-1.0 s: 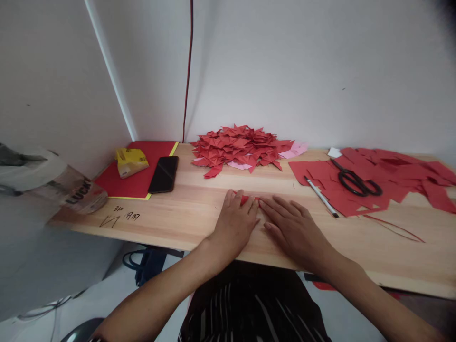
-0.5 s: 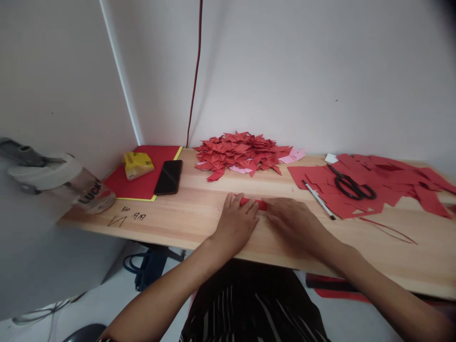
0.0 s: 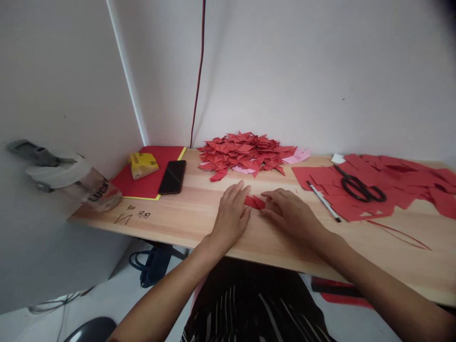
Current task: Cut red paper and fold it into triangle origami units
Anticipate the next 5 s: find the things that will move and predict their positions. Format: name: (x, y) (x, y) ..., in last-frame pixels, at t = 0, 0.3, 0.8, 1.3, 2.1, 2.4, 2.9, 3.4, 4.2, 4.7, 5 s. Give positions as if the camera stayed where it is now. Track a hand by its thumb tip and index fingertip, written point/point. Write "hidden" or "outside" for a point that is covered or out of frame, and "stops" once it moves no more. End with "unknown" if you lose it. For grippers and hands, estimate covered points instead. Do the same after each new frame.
small folded red paper piece: (255, 202) (250, 201) (249, 200) (248, 199) (257, 193) (259, 185) (249, 171) (260, 179) (255, 183) (257, 185) (259, 184)
left hand: (245, 208)/(250, 188) (239, 204)/(237, 178) (245, 202)/(232, 176) (255, 203)/(245, 184) (255, 194)/(255, 191) (259, 186)/(260, 186) (249, 173)/(251, 171) (258, 180)/(259, 177) (258, 183)/(259, 182) (260, 186)/(261, 184) (262, 186)/(263, 185)
right hand: (262, 208)/(262, 198) (257, 207)/(262, 205) (264, 200)/(264, 197) (263, 203)/(262, 193) (268, 201)/(272, 202) (268, 195)/(269, 196) (266, 181)/(264, 168) (268, 183)/(265, 173) (265, 191)/(264, 186) stops

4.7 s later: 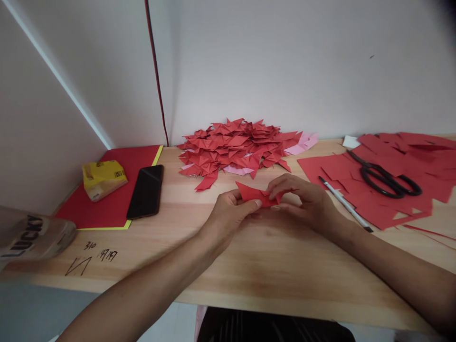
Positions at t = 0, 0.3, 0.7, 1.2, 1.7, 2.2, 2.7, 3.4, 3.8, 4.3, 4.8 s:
left hand: (266, 201)/(265, 196) (269, 202)/(268, 197) (267, 200)/(268, 196) (267, 202)/(269, 200) (267, 202)/(265, 199) (267, 202)/(267, 198) (267, 203)/(266, 200) (268, 206)/(264, 205) (268, 209)/(262, 202) (273, 205)/(275, 217) (276, 200)/(274, 209)
right hand: (274, 205)/(273, 201) (273, 202)/(274, 201) (273, 202)/(272, 201) (271, 199)/(270, 198) (272, 198)/(272, 198) (271, 195)/(273, 194) (270, 193)/(273, 194) (268, 196)/(274, 200) (268, 199)/(274, 207) (269, 198)/(274, 208) (273, 195)/(276, 211)

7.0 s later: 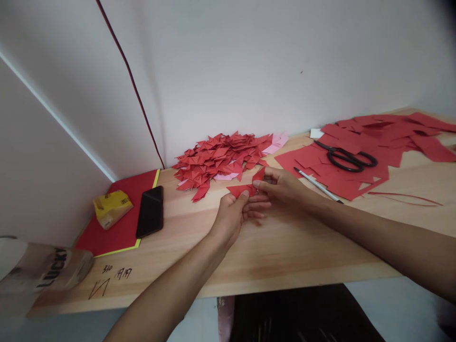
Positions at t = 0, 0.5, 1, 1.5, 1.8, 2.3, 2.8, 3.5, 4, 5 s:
left hand: (251, 190)/(261, 194) (258, 195)/(260, 192) (256, 194)/(259, 193) (257, 190)/(261, 194) (256, 193)/(258, 196) (257, 191)/(257, 190) (248, 196)/(256, 193) (257, 196)/(255, 194) (253, 201)/(260, 198) (257, 191)/(248, 187)
right hand: (253, 183)/(257, 186) (252, 186)/(257, 189) (250, 192)/(257, 192) (250, 193)/(254, 191) (251, 191)/(262, 198) (252, 185)/(257, 188) (255, 190)/(262, 193) (256, 188)/(261, 191) (256, 190)/(264, 192) (253, 188)/(258, 191)

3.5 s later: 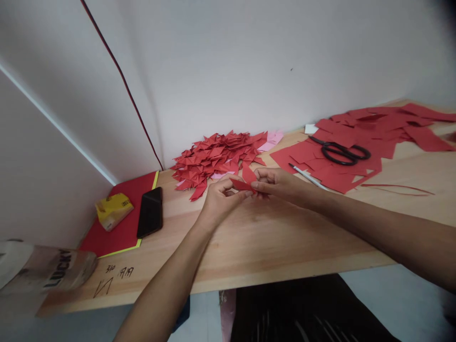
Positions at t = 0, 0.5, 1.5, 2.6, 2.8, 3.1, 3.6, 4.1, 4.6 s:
left hand: (251, 193)/(249, 191) (247, 198)/(254, 195) (250, 188)/(243, 184) (240, 183)/(237, 186) (240, 181)/(238, 183) (238, 180)/(236, 182) (242, 182)/(244, 191) (241, 185)/(241, 193) (242, 187)/(243, 194)
right hand: (249, 185)/(255, 188) (249, 187)/(257, 188) (247, 185)/(252, 188) (245, 189)/(245, 191) (247, 186)/(246, 185) (249, 185)/(248, 180) (249, 184)/(252, 181) (253, 187)/(252, 187) (247, 185)/(251, 184)

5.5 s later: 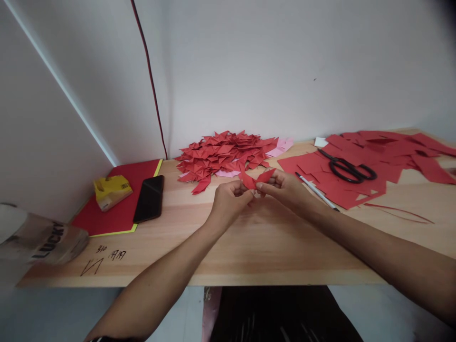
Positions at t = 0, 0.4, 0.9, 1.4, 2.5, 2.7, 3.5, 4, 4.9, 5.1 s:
left hand: (255, 192)/(256, 194) (255, 190)/(256, 194) (257, 190)/(257, 193) (260, 192)/(261, 199) (256, 194)/(257, 191) (258, 191)/(256, 190) (254, 186)/(248, 184) (254, 185)/(245, 180) (250, 178)/(246, 191) (249, 178)/(245, 190)
right hand: (255, 185)/(260, 185) (255, 186)/(258, 183) (256, 184)/(258, 188) (256, 183)/(265, 195) (256, 183)/(262, 191) (255, 184)/(261, 192) (251, 190)/(252, 196) (250, 191)/(253, 198) (248, 194)/(247, 202) (246, 194)/(247, 202)

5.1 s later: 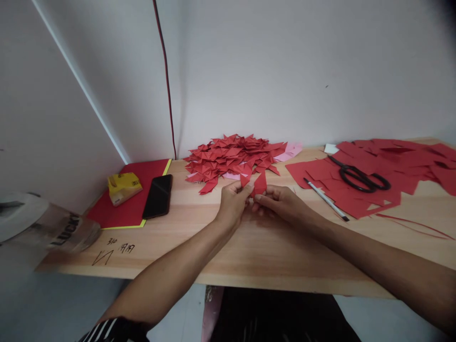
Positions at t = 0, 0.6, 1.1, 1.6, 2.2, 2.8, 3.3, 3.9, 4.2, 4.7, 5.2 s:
small folded red paper piece: (256, 187) (254, 185) (253, 185) (252, 186) (249, 187) (248, 188) (248, 190) (247, 189) (246, 190) (252, 183) (255, 182)
left hand: (257, 181)/(252, 193) (261, 188)/(253, 194) (260, 187)/(251, 195) (258, 188)/(251, 199) (264, 194)/(256, 197) (264, 192)/(257, 196) (261, 188)/(256, 195) (264, 195)/(256, 195) (262, 190)/(254, 192) (262, 190)/(255, 198) (258, 187)/(252, 197)
right hand: (253, 196)/(254, 204) (254, 196)/(255, 204) (256, 196)/(260, 206) (254, 199)/(260, 212) (253, 203)/(258, 214) (252, 205)/(259, 217) (253, 198)/(260, 214) (255, 200)/(260, 211) (254, 199)/(262, 211) (260, 189)/(267, 203) (261, 189)/(268, 203)

